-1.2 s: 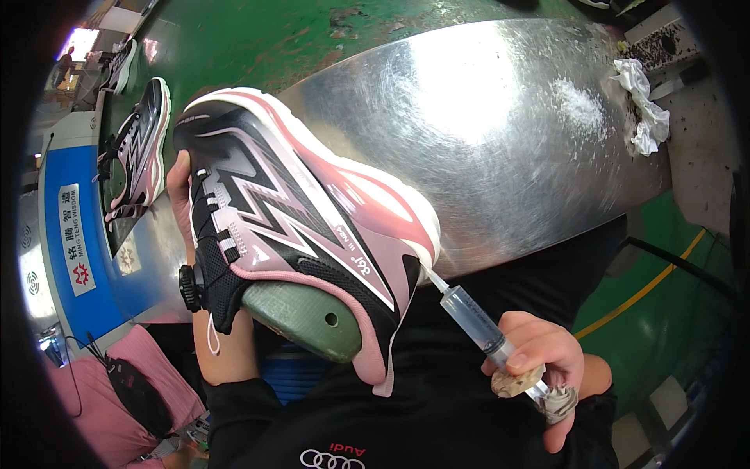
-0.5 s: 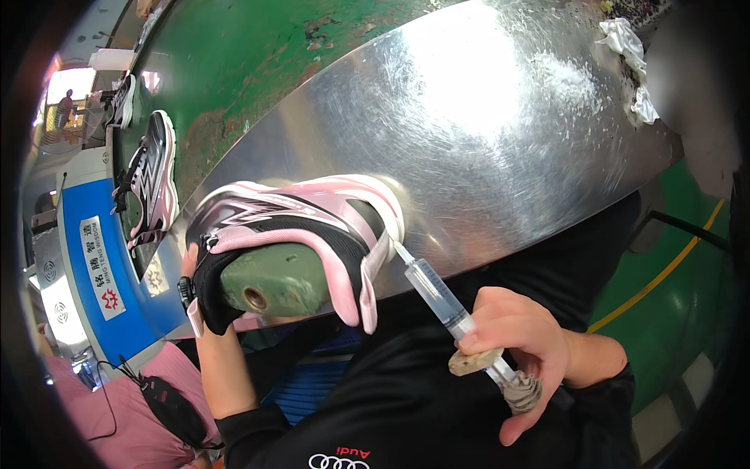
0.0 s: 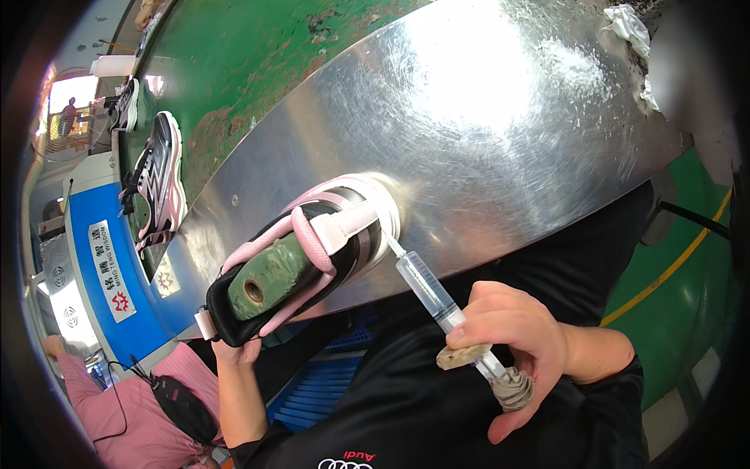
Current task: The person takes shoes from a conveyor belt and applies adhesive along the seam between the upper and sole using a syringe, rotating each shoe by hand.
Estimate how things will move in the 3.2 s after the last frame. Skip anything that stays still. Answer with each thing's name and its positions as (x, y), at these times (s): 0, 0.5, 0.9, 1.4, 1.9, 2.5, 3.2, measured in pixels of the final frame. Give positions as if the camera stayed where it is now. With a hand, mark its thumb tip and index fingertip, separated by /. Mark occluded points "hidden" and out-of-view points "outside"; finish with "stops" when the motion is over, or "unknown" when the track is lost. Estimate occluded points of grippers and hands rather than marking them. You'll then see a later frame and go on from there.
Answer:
black and pink sneaker on a green last: (310, 258) (318, 278) (317, 277) (322, 277) (387, 259) (410, 230) (400, 193)
clear adhesive syringe: (445, 311) (456, 320) (462, 329) (500, 410) (582, 440) (576, 439) (540, 428)
beige crepe rubber piece: (463, 354) (470, 363) (477, 377) (514, 457) outside outside (497, 455)
left hand: (214, 301)/(229, 278) (270, 354)/(285, 309) (326, 387)/(341, 317) (364, 387)/(409, 319) (455, 355)/(486, 316) (489, 328)/(511, 292) (484, 318)/(552, 262)

